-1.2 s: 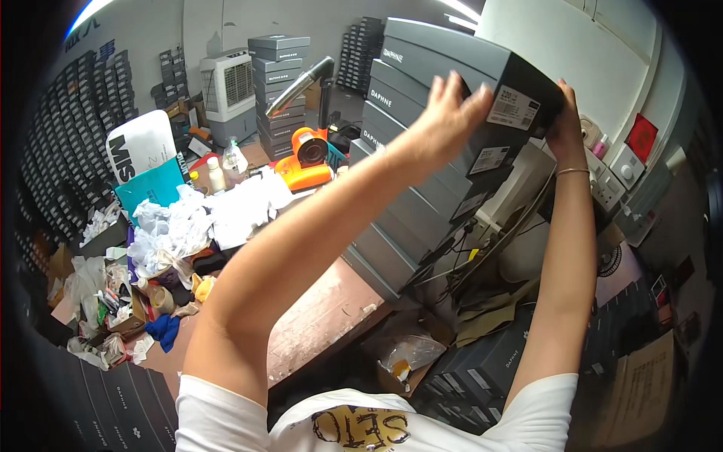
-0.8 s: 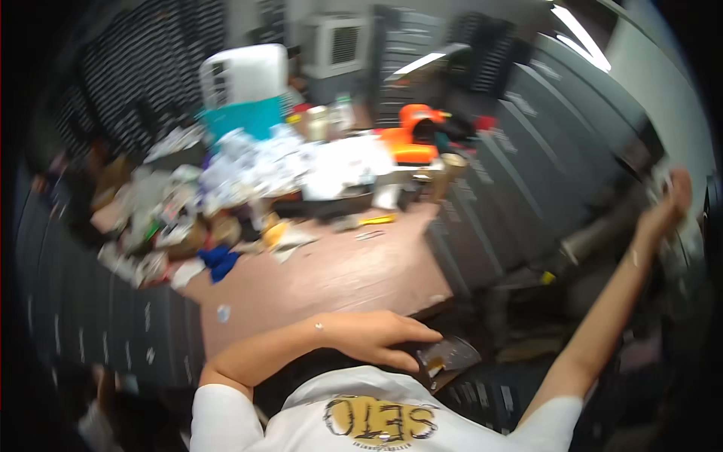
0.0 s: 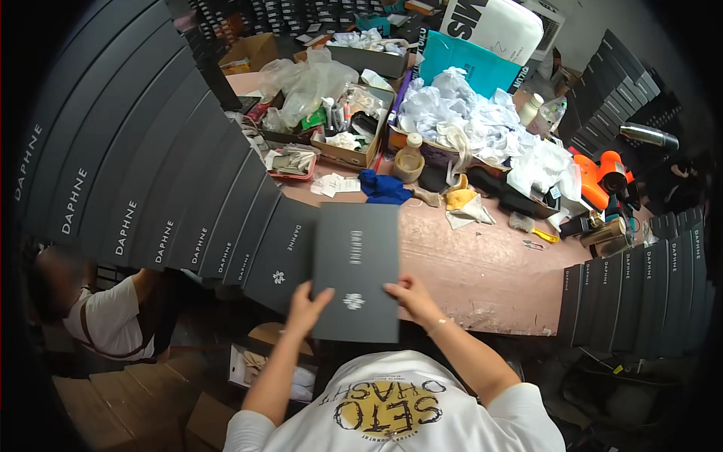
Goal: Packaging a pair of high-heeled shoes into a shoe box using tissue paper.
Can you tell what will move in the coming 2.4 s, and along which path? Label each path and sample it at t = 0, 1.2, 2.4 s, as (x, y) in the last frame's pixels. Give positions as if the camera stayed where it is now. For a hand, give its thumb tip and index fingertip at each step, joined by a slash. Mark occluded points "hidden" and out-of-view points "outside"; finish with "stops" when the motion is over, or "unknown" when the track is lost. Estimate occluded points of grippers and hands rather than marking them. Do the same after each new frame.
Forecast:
dark gray shoe box lid: (357, 271) (375, 251) (375, 251)
white tissue paper sheet: hidden (485, 275) (417, 257)
left hand: (330, 291)/(325, 283) (454, 309)/(439, 284) (429, 290)/(429, 262)
right hand: (385, 286)/(393, 281) (496, 304)/(495, 298) (448, 299)/(461, 282)

